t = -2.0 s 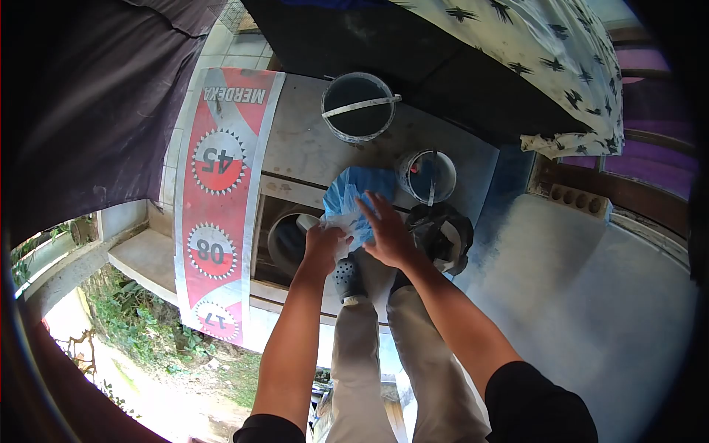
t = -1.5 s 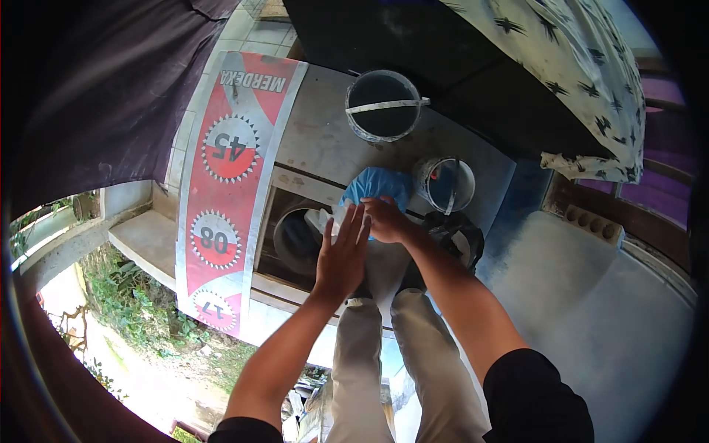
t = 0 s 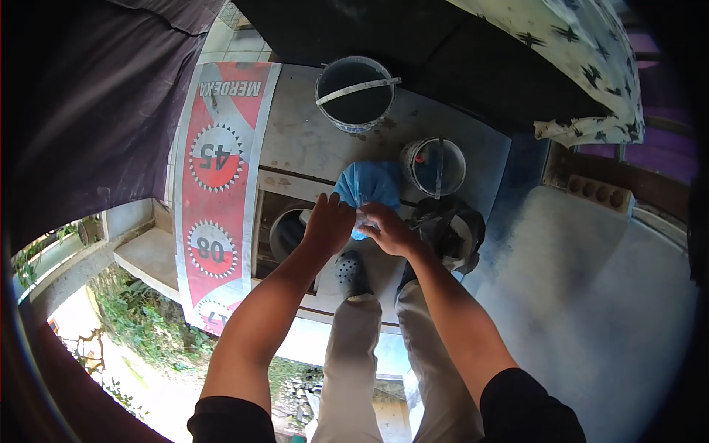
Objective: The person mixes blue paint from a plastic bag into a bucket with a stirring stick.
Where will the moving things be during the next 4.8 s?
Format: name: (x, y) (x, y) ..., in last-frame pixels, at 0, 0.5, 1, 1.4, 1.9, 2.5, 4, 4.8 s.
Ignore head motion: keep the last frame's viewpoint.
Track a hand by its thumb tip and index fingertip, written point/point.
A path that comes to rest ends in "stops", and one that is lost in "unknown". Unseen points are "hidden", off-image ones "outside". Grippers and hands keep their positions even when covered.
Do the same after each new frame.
clear plastic bag of blue paint: (368, 188) (359, 189) (356, 184) (360, 184) (374, 197) (414, 278) (493, 263) (514, 225)
black plastic bag: (449, 234) (449, 234) (449, 234) (449, 234) (449, 234) (449, 234) (450, 217) (503, 183)
left hand: (344, 220)/(348, 213) (337, 216)/(345, 221) (350, 218)/(350, 202) (327, 206)/(321, 204) (368, 246)/(361, 244) (427, 335)/(421, 326) (436, 229)/(430, 219) (503, 214)/(502, 206)
right hand: (359, 228)/(358, 214) (356, 225)/(351, 202) (357, 208)/(354, 199) (353, 210)/(353, 205) (370, 245)/(370, 217) (398, 319)/(396, 299) (509, 280)/(500, 275) (531, 230)/(524, 228)

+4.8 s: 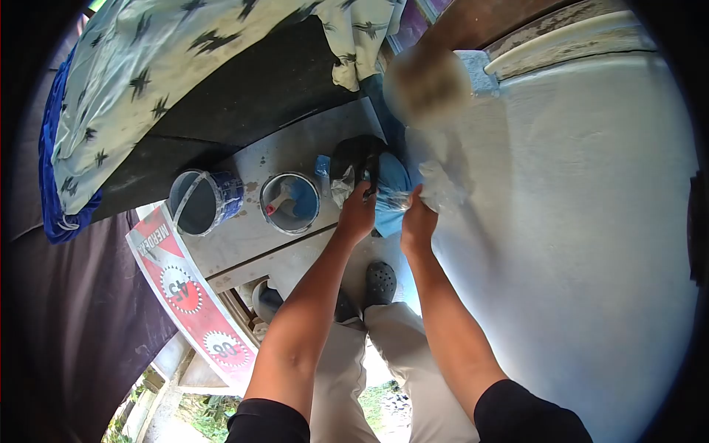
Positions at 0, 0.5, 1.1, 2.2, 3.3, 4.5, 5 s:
clear plastic bag of blue paint: (393, 197) (387, 195) (395, 186) (380, 199) (375, 203) (342, 219) (345, 216)
small blue-stained plastic cup: (322, 166) (322, 166) (322, 166) (323, 162) (329, 162) (265, 233) (272, 229)
left hand: (373, 197)/(371, 187) (380, 177)/(371, 160) (394, 171)/(381, 160) (335, 167)/(320, 161) (338, 175)/(336, 173) (271, 247)/(269, 247) (281, 252)/(277, 245)
right hand: (416, 188)/(412, 189) (395, 180)/(392, 173) (390, 199)/(406, 177) (392, 192)/(393, 183) (382, 194)/(386, 184) (344, 202)/(350, 193) (348, 203)/(354, 194)

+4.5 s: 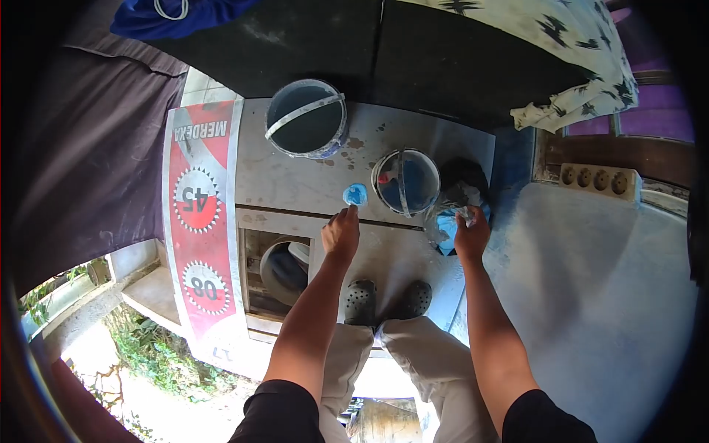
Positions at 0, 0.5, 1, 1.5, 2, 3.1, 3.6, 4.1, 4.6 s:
clear plastic bag of blue paint: (445, 227) (452, 226) (488, 232) (499, 224) (503, 196) (504, 191) (514, 201) (510, 200) (493, 201)
black plastic bag: (463, 186) (467, 186) (484, 188) (502, 179) (501, 151) (484, 159) stops
left hand: (355, 213)/(353, 213) (356, 224)/(353, 215) (483, 227)/(487, 207) (498, 206)/(498, 202) (503, 185)/(505, 179) (509, 200)/(506, 187) (514, 201)/(524, 173) (509, 204)/(511, 193) (503, 183)/(494, 183)
right hand: (457, 213)/(466, 208) (462, 216)/(470, 212) (494, 235)/(499, 229) (509, 212)/(510, 209) (507, 190)/(507, 187) (504, 239)/(513, 225) (495, 249)/(500, 240) (500, 240)/(504, 232) (504, 210)/(517, 199)

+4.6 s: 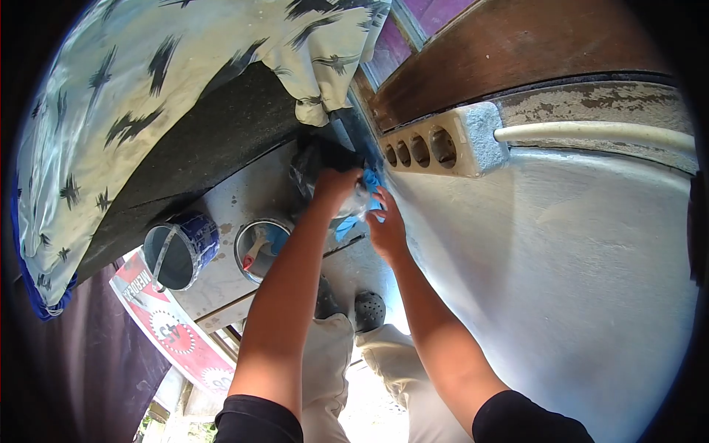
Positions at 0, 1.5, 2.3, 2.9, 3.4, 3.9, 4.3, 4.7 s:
left hand: (356, 181)/(349, 183) (356, 209)/(324, 176) (336, 187)/(332, 185) (333, 213)/(343, 191) (335, 195)/(325, 198) (339, 215)/(330, 200) (335, 213)/(330, 203) (331, 195)/(328, 197)
right hand: (366, 213)/(379, 187) (373, 219)/(385, 188) (362, 210)/(369, 183) (351, 199)/(352, 181) (349, 219)/(355, 192) (353, 215)/(361, 193) (347, 212)/(353, 203) (365, 211)/(358, 210)

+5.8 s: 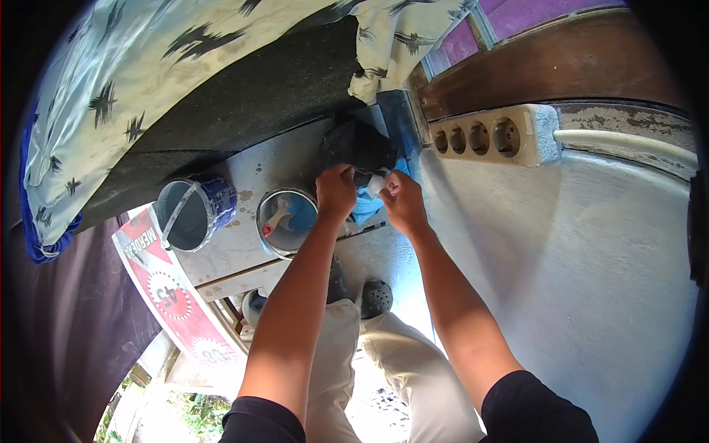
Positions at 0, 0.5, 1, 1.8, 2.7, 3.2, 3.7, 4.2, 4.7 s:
clear plastic bag of blue paint: (373, 197) (370, 187) (366, 198) (360, 198) (368, 197) (363, 198) (376, 195) (376, 197) (360, 207)
left hand: (350, 169)/(351, 166) (372, 195)/(372, 193) (352, 188)/(350, 176) (345, 180)/(343, 172) (361, 183)/(365, 170) (346, 172)/(334, 152) (356, 187)/(354, 173) (359, 205)/(355, 187) (276, 281)/(273, 274)
right hand: (383, 189)/(386, 180) (368, 173)/(369, 163) (366, 192)/(362, 169) (361, 178)/(360, 168) (371, 176)/(368, 161) (368, 181)/(367, 183) (374, 209)/(373, 176) (381, 182)/(390, 168) (320, 290)/(324, 282)

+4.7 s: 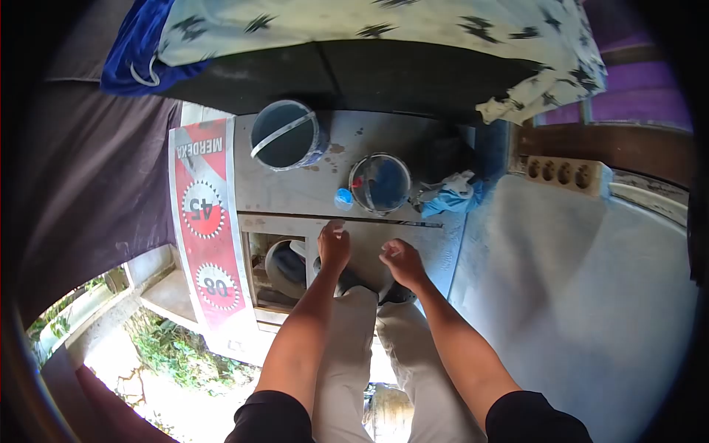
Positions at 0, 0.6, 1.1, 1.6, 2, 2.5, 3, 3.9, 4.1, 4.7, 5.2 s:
small blue-stained plastic cup: (343, 198) (337, 207) (284, 235) (260, 225) (237, 205) (225, 223) (206, 208) (285, 147) (285, 144) (280, 121) (291, 131)
left hand: (342, 231)/(341, 224) (329, 212)/(327, 215) (275, 244)/(276, 247) (247, 239)/(249, 242) (215, 235)/(224, 195) (218, 291)/(212, 158) (214, 252)/(188, 156) (276, 174)/(272, 154) (276, 163)/(278, 148) (262, 146)/(255, 132) (280, 149)/(283, 152)
right hand: (383, 253)/(389, 248) (347, 235)/(352, 211) (277, 263)/(280, 215) (250, 260)/(262, 198) (241, 245)/(253, 186) (247, 261)/(242, 223) (232, 237)/(245, 181) (294, 151)/(296, 142) (294, 142)/(299, 132) (285, 120)/(288, 110) (298, 130)/(299, 122)

